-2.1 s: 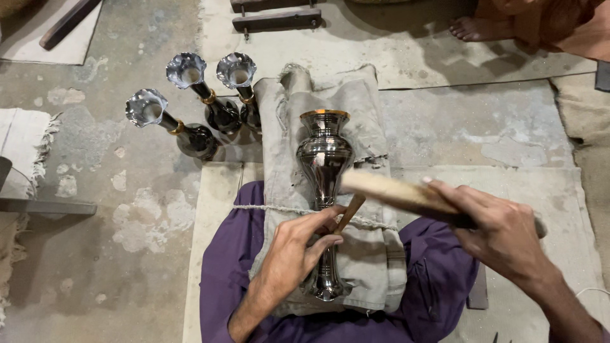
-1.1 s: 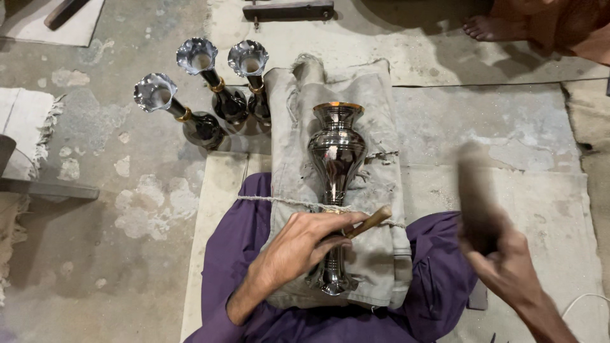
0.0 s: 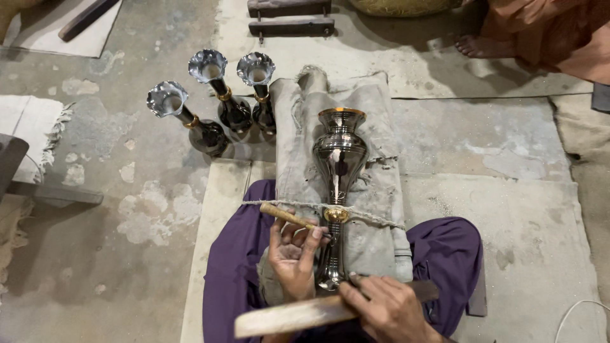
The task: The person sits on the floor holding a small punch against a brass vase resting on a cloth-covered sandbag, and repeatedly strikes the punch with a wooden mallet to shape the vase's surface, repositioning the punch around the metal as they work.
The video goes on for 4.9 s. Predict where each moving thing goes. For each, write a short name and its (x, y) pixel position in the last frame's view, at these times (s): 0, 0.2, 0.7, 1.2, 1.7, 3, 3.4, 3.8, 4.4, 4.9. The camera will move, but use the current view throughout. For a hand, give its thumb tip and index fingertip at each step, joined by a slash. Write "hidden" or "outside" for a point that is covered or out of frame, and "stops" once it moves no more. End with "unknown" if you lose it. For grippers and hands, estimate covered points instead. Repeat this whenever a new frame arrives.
wooden mallet stick: (334, 308) (332, 315) (466, 239) (391, 189) (434, 200) (444, 214) (453, 233) (428, 214) (420, 169) (449, 180)
small punch tool: (291, 217) (291, 216) (323, 207) (327, 207) (327, 213) (367, 217) (370, 227) (329, 205) (334, 208) (324, 215)
left hand: (314, 231)/(293, 211) (314, 231)/(296, 211) (332, 226)/(320, 199) (329, 230)/(321, 198) (323, 234)/(319, 200) (332, 229)/(360, 209) (337, 235)/(365, 216) (330, 231)/(324, 197) (333, 234)/(327, 201) (331, 234)/(319, 205)
right hand: (362, 302)/(345, 280) (357, 306)/(340, 286) (380, 259)/(394, 246) (408, 223)/(411, 182) (440, 216)/(427, 176) (436, 258)/(445, 217) (436, 263)/(444, 233) (440, 249)/(443, 207) (459, 202)/(431, 160) (446, 192)/(413, 155)

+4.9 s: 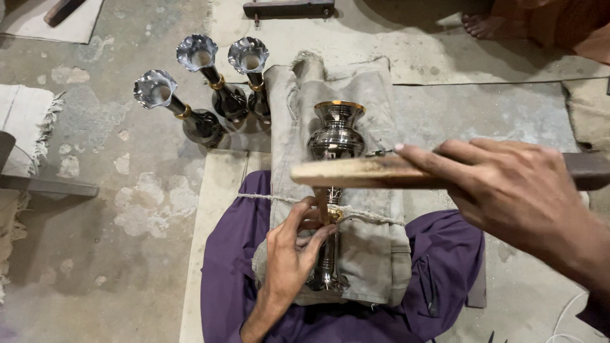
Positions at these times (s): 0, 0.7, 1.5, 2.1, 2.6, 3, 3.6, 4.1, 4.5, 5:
wooden mallet stick: (453, 171) (438, 178) (445, 178) (435, 202) (437, 223) (462, 214) (445, 201) (429, 152) (453, 164) (452, 162)
small punch tool: (323, 207) (333, 210) (347, 204) (357, 204) (371, 217) (370, 221) (326, 202) (334, 205) (329, 210) (324, 211)
left hand: (330, 227)/(318, 197) (331, 232)/(327, 199) (338, 230)/(338, 196) (345, 228)/(349, 197) (349, 236)/(366, 209) (345, 240)/(364, 212) (333, 229)/(323, 194) (334, 232)/(328, 199) (335, 232)/(324, 200) (336, 233)/(318, 203)
right hand: (448, 184)/(415, 145) (456, 205)/(431, 150) (456, 223)/(444, 175) (455, 232)/(448, 190) (452, 246)/(459, 216) (455, 250)/(458, 213) (456, 237)/(457, 188) (460, 194)/(443, 139) (460, 177)/(424, 146) (446, 168)/(406, 140)

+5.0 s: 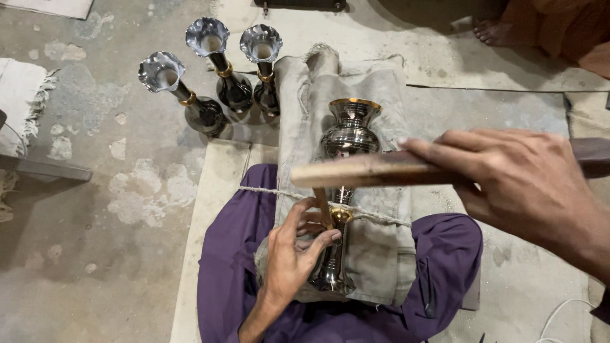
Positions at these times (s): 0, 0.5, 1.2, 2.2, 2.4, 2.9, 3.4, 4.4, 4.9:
wooden mallet stick: (456, 166) (454, 167) (349, 260) (416, 176) (416, 182) (455, 184) (434, 168) (419, 170) (418, 174)
small punch tool: (324, 208) (325, 210) (288, 214) (338, 205) (345, 207) (340, 209) (324, 211) (332, 218) (335, 218)
left hand: (336, 231)/(319, 200) (337, 234)/(321, 202) (315, 239)/(284, 205) (336, 233)/(334, 195) (341, 235)/(343, 196) (339, 236)/(337, 199) (332, 236)/(321, 203) (335, 243)/(327, 211) (335, 244)/(328, 208)
right hand: (449, 172)/(412, 141) (460, 176)/(431, 141) (360, 296)/(367, 266) (412, 245)/(417, 214) (430, 223)/(435, 177) (461, 204)/(441, 165) (446, 184)/(423, 146) (455, 200)/(430, 148) (450, 218)/(436, 163)

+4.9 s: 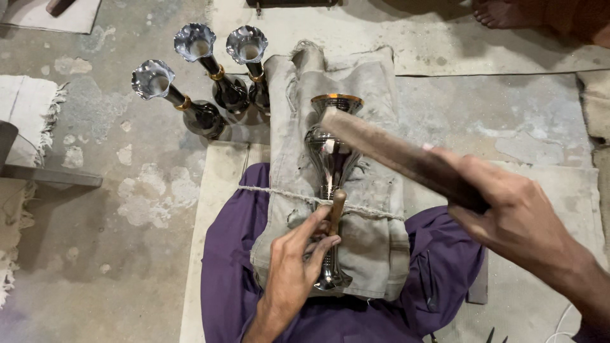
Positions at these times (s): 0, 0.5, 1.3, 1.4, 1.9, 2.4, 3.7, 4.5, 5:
wooden mallet stick: (419, 166) (429, 188) (431, 204) (434, 203) (443, 208) (436, 216) (453, 185) (449, 211) (437, 224)
small punch tool: (335, 213) (338, 216) (345, 206) (345, 205) (353, 212) (364, 214) (352, 213) (349, 214) (338, 225)
left hand: (336, 240)/(328, 204) (335, 244)/(331, 209) (338, 233)/(339, 196) (338, 233)/(339, 195) (343, 232)/(347, 201) (338, 233)/(361, 204) (342, 238)/(348, 203) (342, 242)/(345, 206) (329, 238)/(341, 217)
right hand: (454, 210)/(437, 154) (453, 225)/(434, 172) (438, 230)/(421, 183) (441, 227)/(424, 181) (452, 236)/(442, 190) (444, 238)/(453, 205) (454, 221)/(464, 174) (461, 232)/(447, 200) (447, 239)/(444, 205)

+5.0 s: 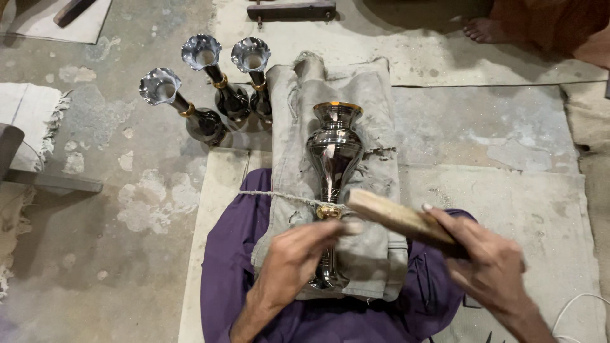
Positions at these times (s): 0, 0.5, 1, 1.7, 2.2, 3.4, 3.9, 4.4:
wooden mallet stick: (434, 230) (329, 281) (332, 279) (500, 250) (431, 191) (435, 219) (426, 221) (449, 210)
small punch tool: (337, 230) (278, 209) (276, 212) (329, 187) (365, 205) stops
left hand: (328, 243)/(340, 221) (301, 216)/(272, 196) (300, 222)/(274, 203) (333, 218)/(326, 179) (336, 211)/(363, 194) (334, 214)/(358, 200) (334, 215)/(359, 196) (340, 223)/(357, 190)
right hand: (443, 245)/(439, 212) (357, 291)/(346, 262) (364, 294)/(353, 262) (395, 257)/(411, 251) (416, 240)/(435, 207) (425, 264)/(439, 224) (441, 256)/(451, 216) (452, 252)/(464, 205)

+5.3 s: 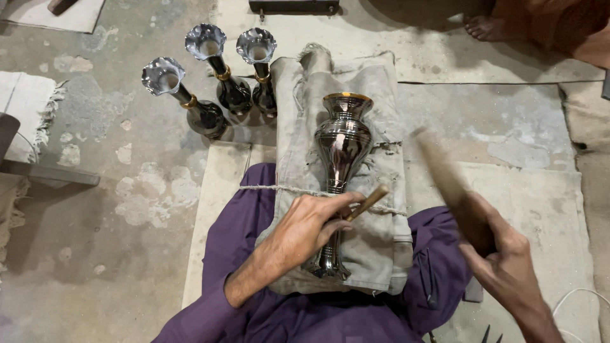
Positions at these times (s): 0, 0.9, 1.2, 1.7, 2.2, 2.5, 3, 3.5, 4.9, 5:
wooden mallet stick: (457, 195) (477, 194) (465, 217) (485, 220) (484, 216) (492, 216) (448, 233) (341, 287) (435, 209) (478, 185)
small punch tool: (365, 205) (369, 211) (371, 212) (371, 217) (371, 222) (367, 230) (335, 215) (321, 187) (362, 207) (355, 202)
left hand: (349, 227)/(359, 195) (355, 236)/(366, 201) (357, 239)/(366, 205) (355, 240)/(363, 207) (353, 244)/(367, 211) (348, 248)/(361, 217) (336, 231)/(346, 208) (324, 214)/(319, 177) (339, 225)/(358, 197) (338, 223)/(354, 194)
right hand: (460, 242)/(469, 195) (475, 244)/(483, 193) (484, 246)/(482, 197) (492, 242)/(486, 197) (499, 240)/(488, 190) (500, 242)/(502, 190) (474, 257)/(471, 221) (375, 294)/(362, 264) (447, 243)/(460, 214) (453, 234)/(470, 200)

